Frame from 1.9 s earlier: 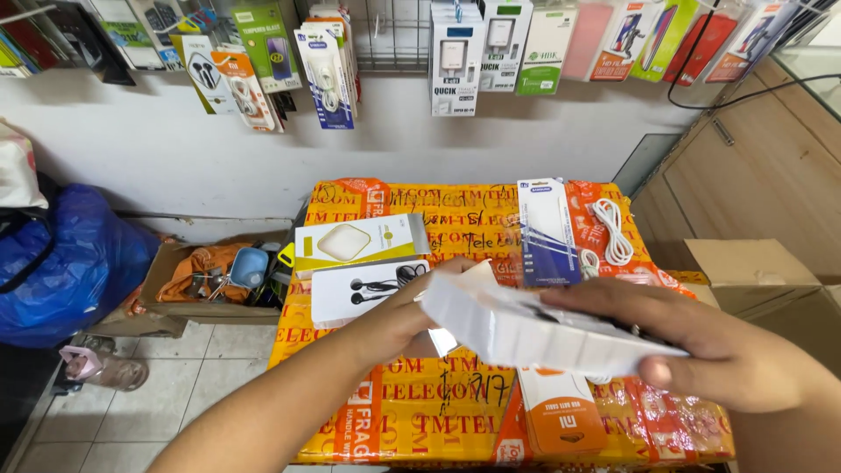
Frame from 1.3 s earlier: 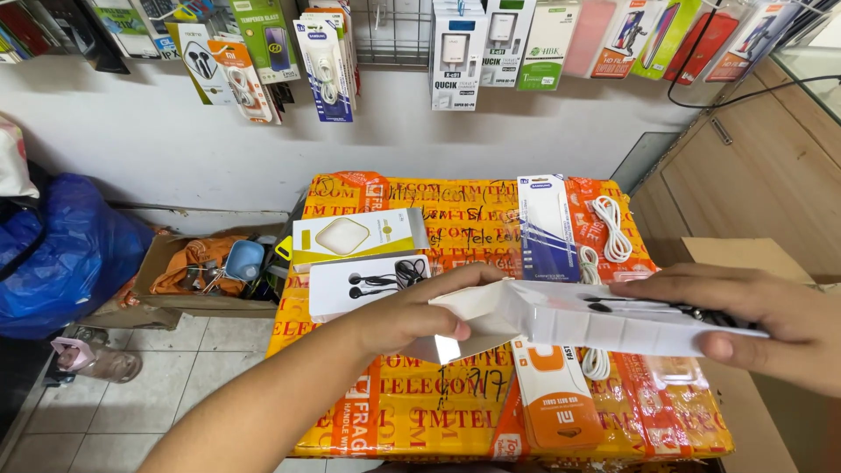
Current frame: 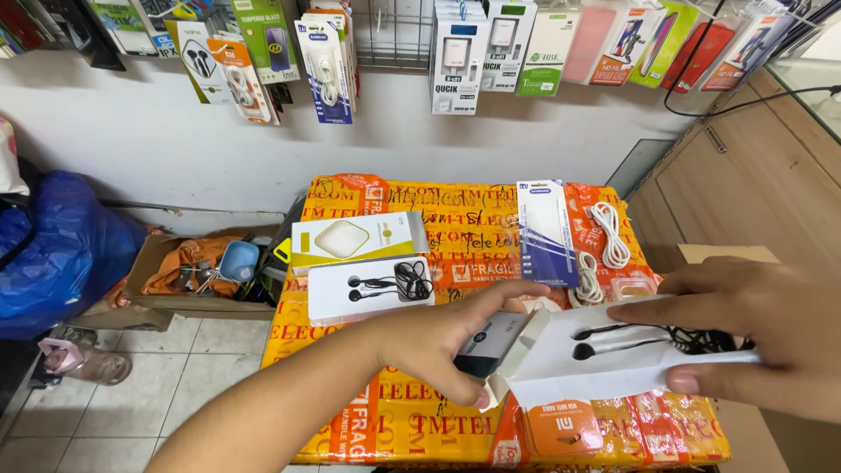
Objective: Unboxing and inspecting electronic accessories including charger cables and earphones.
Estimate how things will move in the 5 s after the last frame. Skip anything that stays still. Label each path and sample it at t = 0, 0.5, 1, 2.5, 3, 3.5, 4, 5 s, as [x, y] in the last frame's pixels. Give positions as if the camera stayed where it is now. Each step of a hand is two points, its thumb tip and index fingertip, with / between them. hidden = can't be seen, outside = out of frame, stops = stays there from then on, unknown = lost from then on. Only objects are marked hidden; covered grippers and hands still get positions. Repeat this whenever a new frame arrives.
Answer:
blue and white Samsung earphone box: [493, 344] [495, 337] [490, 338] [448, 343] [444, 338] [413, 351] [426, 357] [412, 354]
white tray with black earphones: [624, 352] [602, 345] [555, 348] [464, 361] [461, 342] [416, 348] hidden hidden
left hand: [476, 406]/[545, 297] [506, 388]/[529, 277] [498, 398]/[515, 285] [437, 374]/[491, 287] [434, 352]/[490, 286] [380, 310]/[402, 303] [429, 367]/[397, 327] [397, 317]/[407, 301]
right hand: [674, 381]/[615, 310] [615, 385]/[583, 302] [585, 375]/[554, 315] [487, 385]/[462, 338] [479, 357]/[482, 317] [471, 341]/[471, 293] [487, 338]/[455, 317] [438, 351]/[437, 309]

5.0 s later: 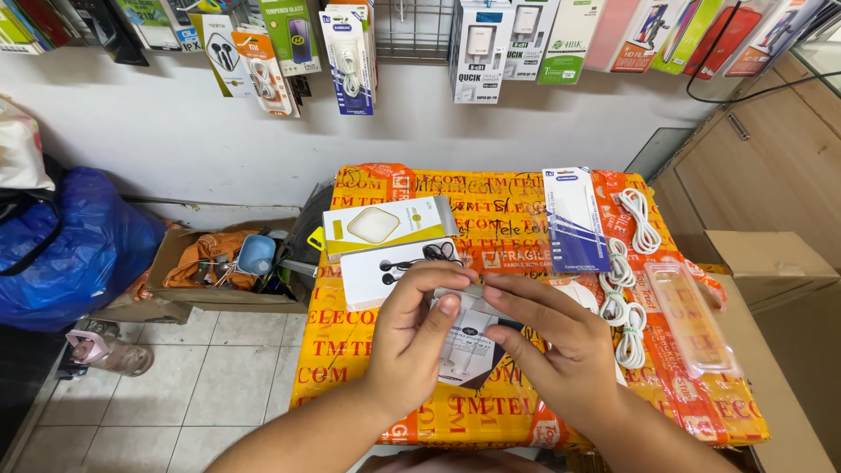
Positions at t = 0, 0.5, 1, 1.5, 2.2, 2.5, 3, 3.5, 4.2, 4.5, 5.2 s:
blue and white Samsung earphone box: [468, 339] [479, 341] [484, 353] [487, 352] [474, 348] [503, 335] [520, 190] [514, 208] stops
white tray with black earphones: [392, 271] [392, 271] [392, 271] [392, 271] [392, 271] [392, 271] [392, 271] [392, 271] [450, 317] [466, 335] [477, 327]
yellow and white earphone box: [388, 225] [388, 225] [388, 225] [388, 225] [388, 225] [388, 225] [388, 225] [415, 224] [392, 237] [439, 253] [431, 339]
left hand: [453, 302]/[463, 287] [462, 315]/[469, 297] [465, 315]/[465, 312] [477, 332]/[459, 323] [461, 335]/[467, 314] [478, 334]/[487, 307] [495, 252]/[517, 203] [407, 228]/[397, 196] [425, 272]/[445, 215] [451, 299]/[486, 211] [440, 265]/[470, 231]
right hand: [491, 336]/[490, 294] [499, 335]/[499, 302] [496, 337]/[496, 312] [490, 347]/[494, 326] [505, 336]/[497, 325] [529, 337]/[541, 275] [542, 227]/[532, 217] [516, 265]/[500, 245] [505, 357]/[496, 338] [518, 376]/[505, 352] [480, 350]/[450, 306]

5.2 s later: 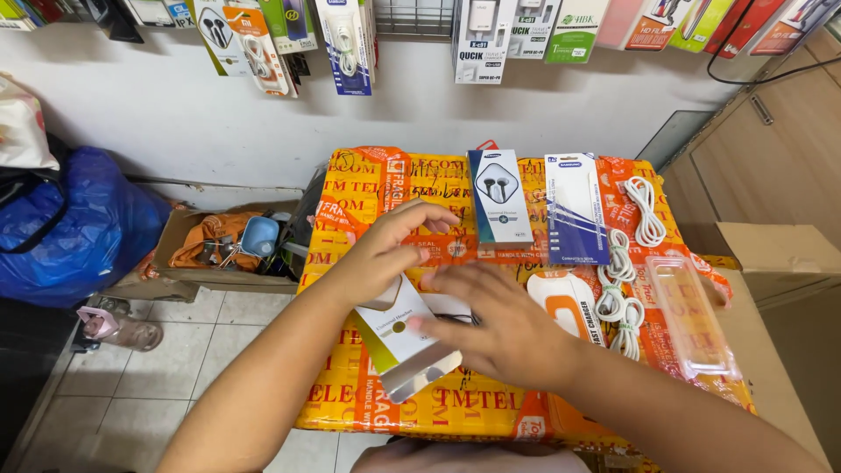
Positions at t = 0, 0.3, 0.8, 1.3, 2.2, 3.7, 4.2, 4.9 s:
white tray with black earphones: [449, 313] [449, 313] [449, 313] [449, 313] [449, 313] [500, 303] [506, 314] [514, 316]
yellow and white earphone box: [401, 335] [410, 245] [423, 241] [428, 245] [436, 306] [332, 217] [340, 221] [343, 242]
left hand: [421, 257]/[453, 222] [348, 207]/[371, 197] [435, 259]/[414, 222] [423, 249]/[422, 211] [469, 334]/[461, 257] [415, 260]/[442, 216] [434, 268]/[471, 226] [421, 295]/[444, 246]
right hand: [459, 345]/[426, 300] [472, 254]/[463, 240] [468, 257]/[459, 249] [467, 272]/[454, 256] [460, 268]/[439, 239] [539, 323]/[497, 288] [526, 302]/[500, 319] [529, 308]/[501, 316]

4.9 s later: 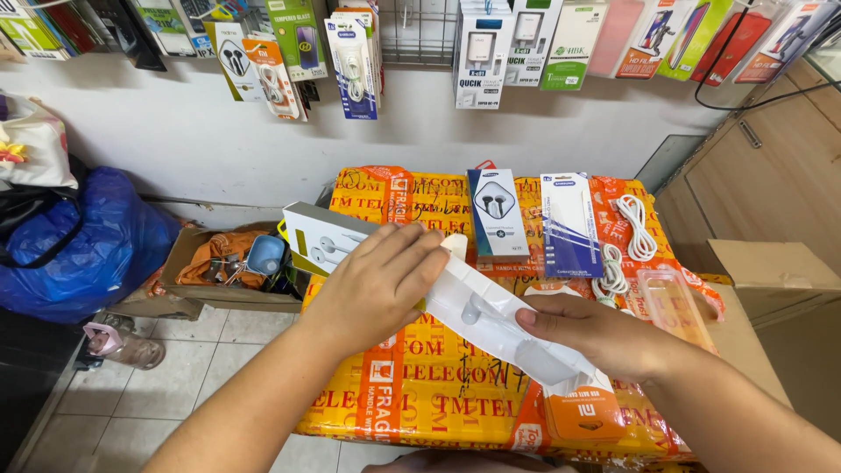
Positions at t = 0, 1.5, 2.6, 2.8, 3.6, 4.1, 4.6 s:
white tray with black earphones: [506, 322] [420, 335] [435, 366] [435, 350] [451, 326] [431, 336] hidden
yellow and white earphone box: [344, 247] [346, 221] [384, 233] [383, 233] [417, 256] [402, 251] [411, 257]
left hand: [418, 301]/[439, 254] [351, 272]/[384, 216] [397, 291]/[446, 248] [400, 282]/[450, 251] [418, 277]/[456, 262] [378, 276]/[449, 261] [350, 272]/[451, 256]
right hand: [522, 316]/[496, 325] [443, 390]/[451, 330] [455, 376]/[444, 367] [464, 374]/[439, 358] [455, 345]/[479, 319] [450, 363]/[435, 337] [469, 343]/[477, 325]

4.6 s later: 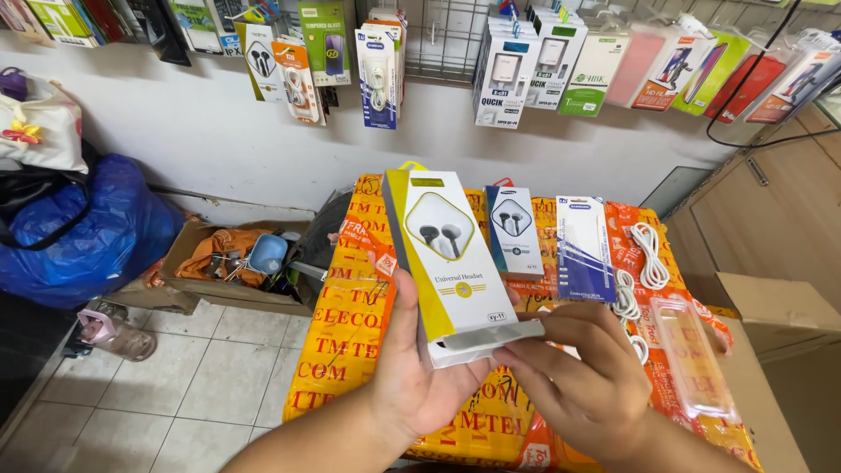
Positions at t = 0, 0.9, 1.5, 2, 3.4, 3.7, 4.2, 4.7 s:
yellow and white earphone box: [449, 263] [562, 327] [527, 359] [470, 357] [382, 340] [400, 342] [389, 339] [387, 342]
left hand: [391, 273]/[488, 266] [495, 393]/[456, 329] [504, 382]/[502, 350] [467, 376]/[435, 319] [382, 334]/[384, 300] [395, 340]/[395, 321] [381, 327]/[387, 311] [377, 326]/[381, 320]
right hand: [500, 353]/[513, 335] [591, 342]/[584, 314] [570, 388]/[576, 350] [540, 369]/[545, 344] [426, 342]/[419, 319] [436, 350]/[427, 324] [433, 346]/[436, 333] [415, 358]/[425, 338]

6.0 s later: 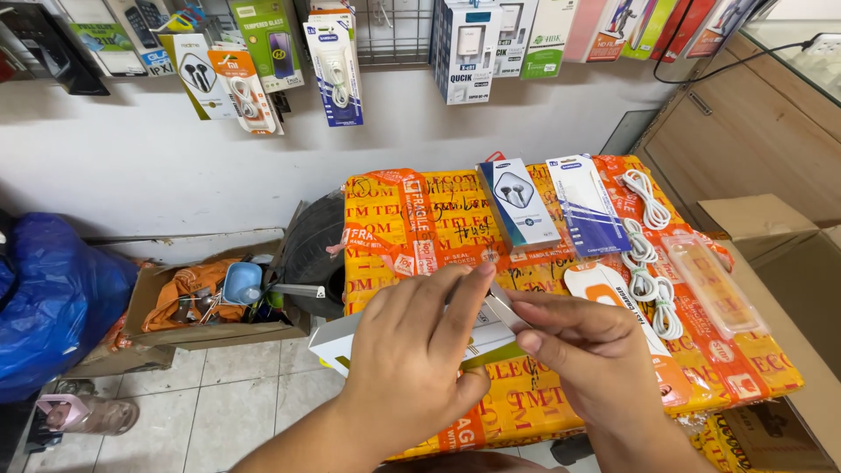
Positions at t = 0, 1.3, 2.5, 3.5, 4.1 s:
yellow and white earphone box: [427, 335] [530, 318] [548, 195] [549, 206] [549, 206]
coiled white charging cable: [640, 259] [640, 259] [640, 259] [697, 264] [681, 302]
left hand: [474, 364]/[486, 267] [535, 362]/[531, 267] [516, 254]/[528, 229] [651, 315]/[666, 295] [655, 267]/[659, 220]
right hand: [528, 342]/[522, 305] [534, 360]/[559, 334] [704, 288]/[684, 279] [715, 265]/[709, 237] [700, 318]/[667, 283]

